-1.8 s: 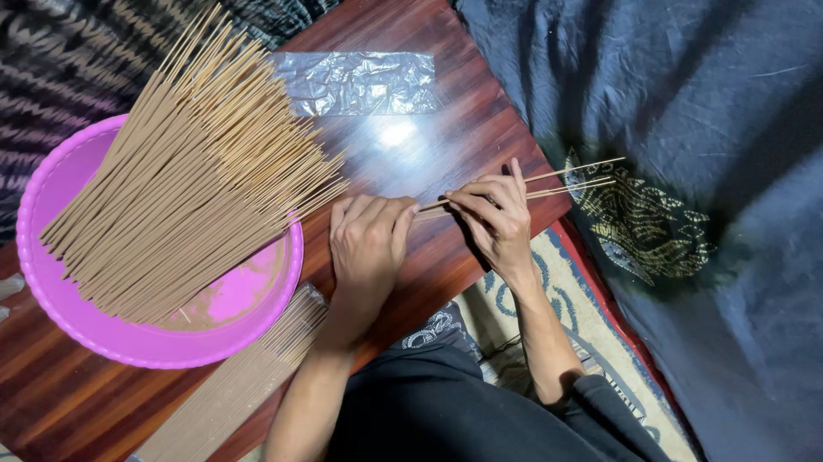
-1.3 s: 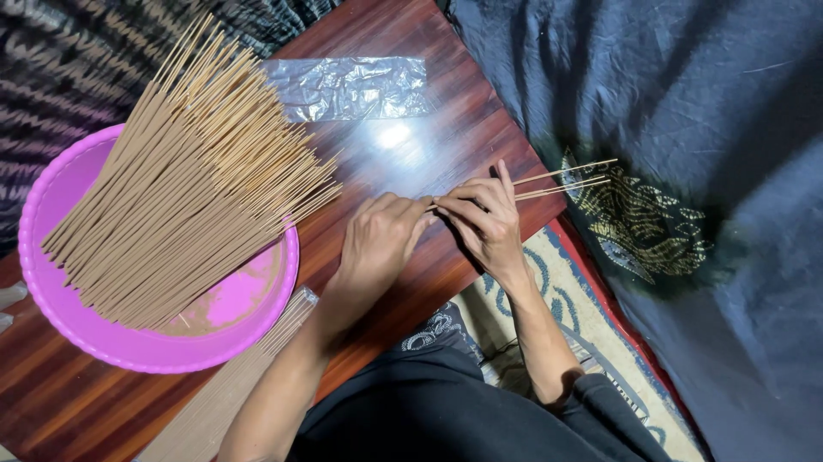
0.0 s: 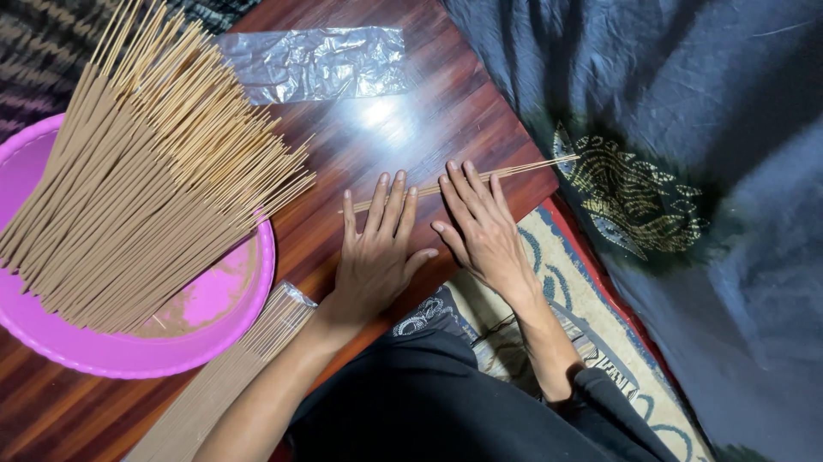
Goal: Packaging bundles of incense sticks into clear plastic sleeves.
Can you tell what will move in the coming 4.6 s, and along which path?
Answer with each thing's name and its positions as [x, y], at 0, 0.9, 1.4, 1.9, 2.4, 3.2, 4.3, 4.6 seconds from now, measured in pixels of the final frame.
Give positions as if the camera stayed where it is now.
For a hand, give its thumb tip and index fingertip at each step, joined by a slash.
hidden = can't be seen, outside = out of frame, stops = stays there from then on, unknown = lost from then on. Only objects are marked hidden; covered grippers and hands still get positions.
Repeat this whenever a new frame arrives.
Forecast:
small bunch of incense sticks: [458, 184] [453, 187] [446, 192] [429, 199] [435, 195] [437, 191] [420, 213] [408, 222]
left hand: [441, 249]/[415, 191] [449, 245]/[425, 190] [456, 248]/[428, 191] [457, 246]/[429, 191] [483, 241]/[459, 183] [483, 240]/[459, 180] [364, 268]/[356, 259] [332, 325]/[325, 314]
right hand: [432, 220]/[438, 178] [477, 196]/[495, 161] [481, 194]/[502, 159] [513, 178]/[544, 145] [505, 179]/[528, 149] [473, 192]/[494, 153] [387, 250]/[375, 242] [370, 265]/[357, 254]

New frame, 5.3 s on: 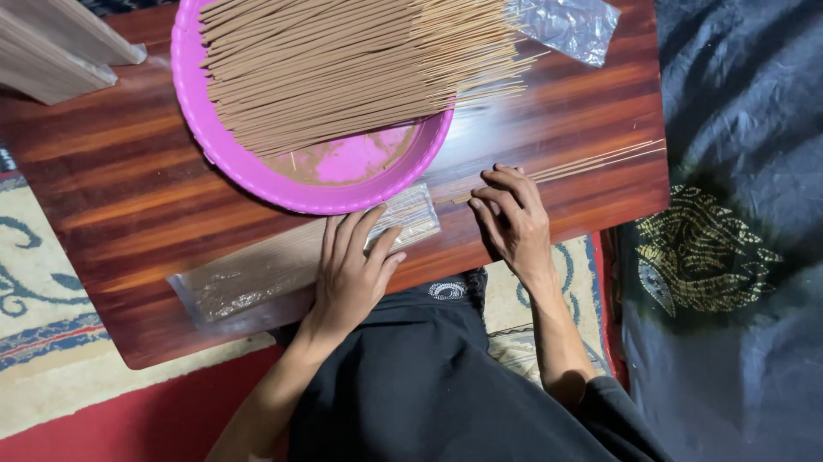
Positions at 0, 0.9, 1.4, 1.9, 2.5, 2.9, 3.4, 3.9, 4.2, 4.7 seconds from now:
clear plastic sleeve filled with incense sticks: [306, 257] [302, 247] [307, 244] [311, 245] stops
single incense stick: hidden [549, 195] [519, 217] [499, 219] [461, 228] [460, 228] [451, 223] [440, 226] [430, 228] [424, 229]
left hand: [404, 247]/[397, 227] [380, 252]/[371, 240] [369, 259]/[356, 244] [349, 262]/[334, 249] stops
right hand: [474, 198]/[474, 191] [475, 215]/[474, 209] [451, 219]/[450, 215] [471, 224]/[468, 214] [438, 234]/[436, 230] [463, 229]/[464, 226] [443, 228]/[440, 228] [465, 222]/[464, 218] [462, 224]/[461, 215] [458, 222]/[460, 214]

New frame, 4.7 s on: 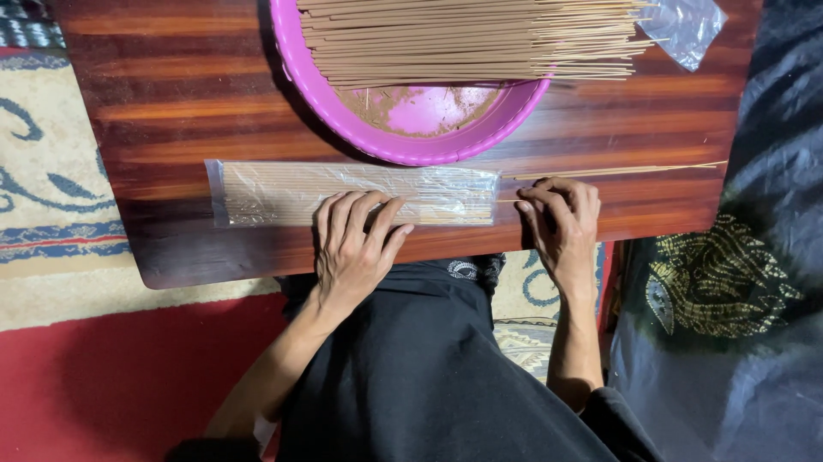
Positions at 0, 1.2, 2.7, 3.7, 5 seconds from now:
clear plastic sleeve filled with incense sticks: [354, 195] [351, 194] [346, 194] [327, 202] [317, 204]
single incense stick: [482, 201] [445, 202] [387, 207] hidden hidden
left hand: [409, 222]/[400, 200] [405, 221]/[398, 200] [402, 222]/[393, 202] [240, 208]/[238, 206] [247, 233]/[234, 193]
right hand: [520, 201]/[525, 193] [530, 204]/[534, 199] [507, 211]/[505, 198] [287, 216]/[274, 208] [269, 255]/[265, 193]

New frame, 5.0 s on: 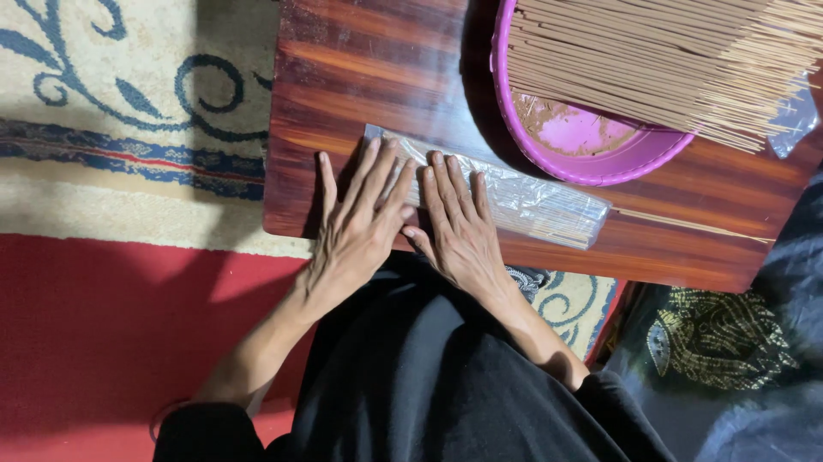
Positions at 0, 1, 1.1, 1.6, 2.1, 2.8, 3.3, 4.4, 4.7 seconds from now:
clear plastic sleeve filled with incense sticks: [482, 193] [490, 196] [493, 196] [505, 199] stops
left hand: [413, 203]/[414, 163] [471, 254]/[455, 192] [489, 256]/[477, 195] [511, 251]/[506, 198] [540, 246]/[540, 200] [540, 246]/[539, 198] [541, 246]/[540, 198] [497, 214]/[483, 195] [492, 215]/[478, 197]
right hand: [401, 227]/[423, 168] [467, 241]/[504, 190] [469, 239]/[506, 190] [560, 254]/[593, 221] [624, 256]/[629, 250] [623, 257]/[624, 252] [630, 254]/[631, 248] [513, 239]/[540, 195] [519, 236]/[557, 193]

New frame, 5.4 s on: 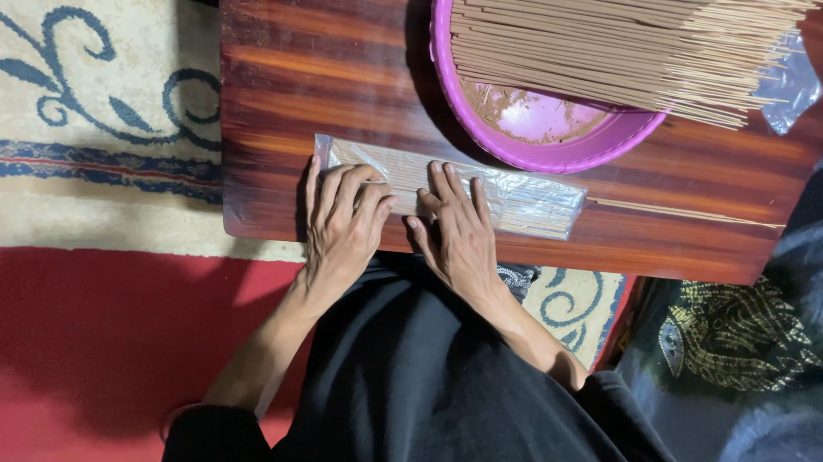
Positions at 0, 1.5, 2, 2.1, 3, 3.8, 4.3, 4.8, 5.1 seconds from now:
clear plastic sleeve filled with incense sticks: [446, 190] [469, 189] [490, 192] [496, 192] [482, 191] [469, 191] stops
single incense stick: hidden hidden [724, 227] [724, 236] [678, 232] [625, 223] [608, 221] [583, 211] [556, 209]
left hand: [398, 198]/[385, 189] [454, 211]/[449, 169] [555, 235]/[562, 210] [560, 236]/[566, 210] [526, 221]/[510, 201] stops
right hand: [405, 220]/[419, 191] [528, 235]/[561, 196] [619, 231]/[627, 222] [624, 234]/[642, 220] [607, 219]/[609, 215] [605, 222]/[605, 217] [613, 225]/[617, 215] [601, 216]/[604, 209] [626, 216]/[629, 216]

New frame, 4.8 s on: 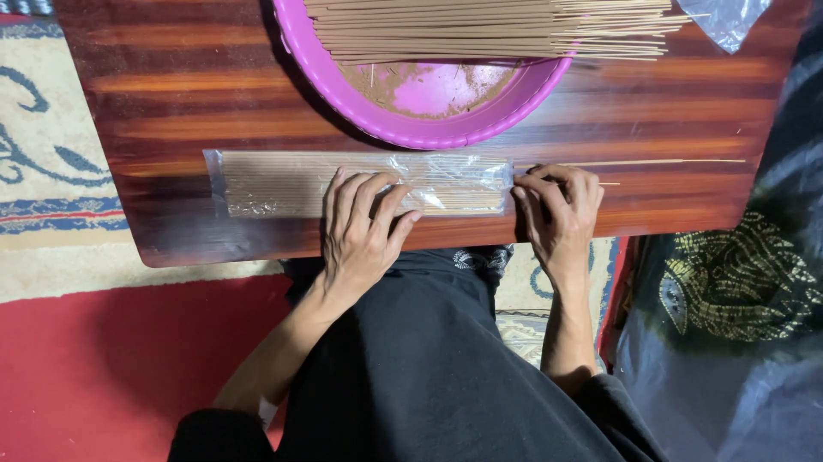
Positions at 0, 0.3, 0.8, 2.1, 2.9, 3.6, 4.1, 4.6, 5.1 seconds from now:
clear plastic sleeve filled with incense sticks: [359, 184] [358, 184] [357, 183] [348, 184] [347, 184] [321, 188] [311, 188] stops
single incense stick: [496, 185] [475, 186] [452, 190] [394, 191] hidden hidden hidden hidden hidden
left hand: [419, 211]/[406, 187] [420, 209]/[405, 187] [419, 207]/[405, 187] [409, 207]/[398, 186] [410, 208]/[396, 187] [236, 192]/[239, 186] [237, 198]/[235, 194] [231, 193]/[229, 191] [237, 205]/[235, 182]
right hand: [517, 187]/[517, 179] [547, 182]/[551, 182] [552, 187]/[558, 184] [519, 191]/[517, 192] [508, 188]/[511, 200] [286, 206]/[281, 185] [278, 206]/[277, 193] [254, 225]/[248, 191] [263, 222]/[257, 192]

